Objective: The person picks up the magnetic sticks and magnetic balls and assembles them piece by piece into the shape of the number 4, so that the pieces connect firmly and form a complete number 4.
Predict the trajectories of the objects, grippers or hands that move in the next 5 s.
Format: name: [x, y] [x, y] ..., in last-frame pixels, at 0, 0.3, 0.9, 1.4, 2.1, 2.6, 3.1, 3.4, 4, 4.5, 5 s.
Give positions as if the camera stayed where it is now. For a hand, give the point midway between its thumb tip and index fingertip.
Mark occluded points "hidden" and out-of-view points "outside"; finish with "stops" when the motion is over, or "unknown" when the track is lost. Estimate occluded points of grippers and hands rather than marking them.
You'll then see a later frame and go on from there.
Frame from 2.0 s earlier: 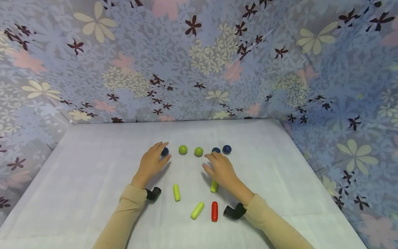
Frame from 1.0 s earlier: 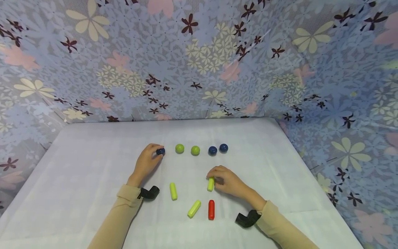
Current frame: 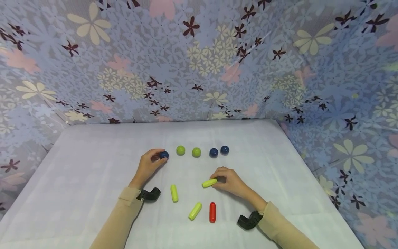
dark blue magnetic ball: [164, 156] [165, 156] [166, 157] [174, 164] [177, 166] stops
lime green magnetic stick: [210, 183] [209, 182] [206, 174] [202, 170] [195, 167] [192, 166] stops
left hand: [171, 154] [172, 155] [173, 156] [180, 163] [184, 165] stops
right hand: [215, 181] [215, 181] [212, 174] [208, 171] [202, 167] [198, 166] [197, 167] [197, 167] [199, 165] [207, 155] [215, 148]

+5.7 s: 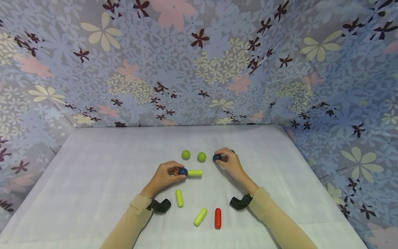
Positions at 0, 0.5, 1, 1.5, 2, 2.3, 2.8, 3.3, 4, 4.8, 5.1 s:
dark blue magnetic ball: [217, 158] [217, 159] [217, 158] [217, 158] [216, 159] [215, 160] [212, 164] [209, 166] [206, 169] stops
right hand: [220, 156] [220, 158] [220, 158] [220, 157] [219, 158] [218, 160] [214, 164] [212, 166] [209, 169] stops

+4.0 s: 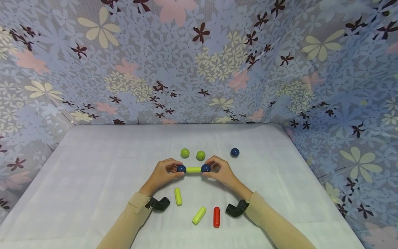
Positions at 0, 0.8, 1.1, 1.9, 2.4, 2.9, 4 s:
lime green magnetic stick: [194, 169] [194, 170] [193, 170] [190, 171] [188, 171] [186, 173] [184, 174]
dark blue magnetic ball: [206, 169] [205, 170] [205, 171] [200, 177] [198, 179] [192, 183] [186, 186]
right hand: [209, 169] [208, 169] [207, 171] [203, 176] [202, 178] [198, 182] [193, 184]

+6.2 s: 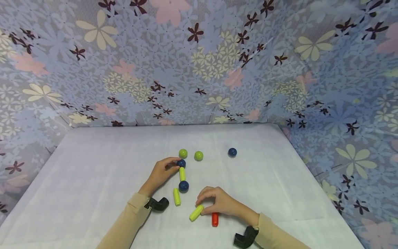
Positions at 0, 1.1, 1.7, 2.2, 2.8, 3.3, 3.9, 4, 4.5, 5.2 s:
lime green magnetic stick: [197, 212] [198, 191] [199, 185] [196, 184] stops
right hand: [203, 207] [205, 189] [205, 183] [203, 183] [203, 184] [205, 178] [209, 165] [209, 164] [209, 158] [203, 153]

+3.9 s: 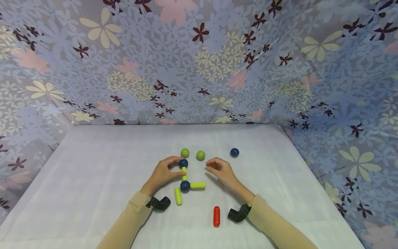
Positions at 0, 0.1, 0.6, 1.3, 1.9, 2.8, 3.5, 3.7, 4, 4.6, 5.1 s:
green magnetic ball: [200, 156] [200, 156] [200, 156] [200, 156] [201, 156] [202, 160] [205, 169] [207, 172] [209, 176] [212, 182] [211, 185]
right hand: [211, 165] [212, 165] [211, 158] [206, 153] [205, 154] [205, 159] [210, 168] [211, 170] [213, 174] [216, 180] [213, 184]

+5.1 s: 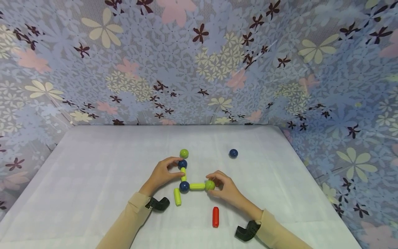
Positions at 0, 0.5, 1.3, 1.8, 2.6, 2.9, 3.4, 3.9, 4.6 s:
red magnetic stick: [216, 217] [216, 217] [216, 217] [216, 217] [216, 216] [216, 216] [217, 214] [220, 206] [223, 191]
right hand: [212, 184] [212, 184] [218, 186] [218, 198] [215, 214] [215, 214] [217, 211] [221, 204] [224, 190]

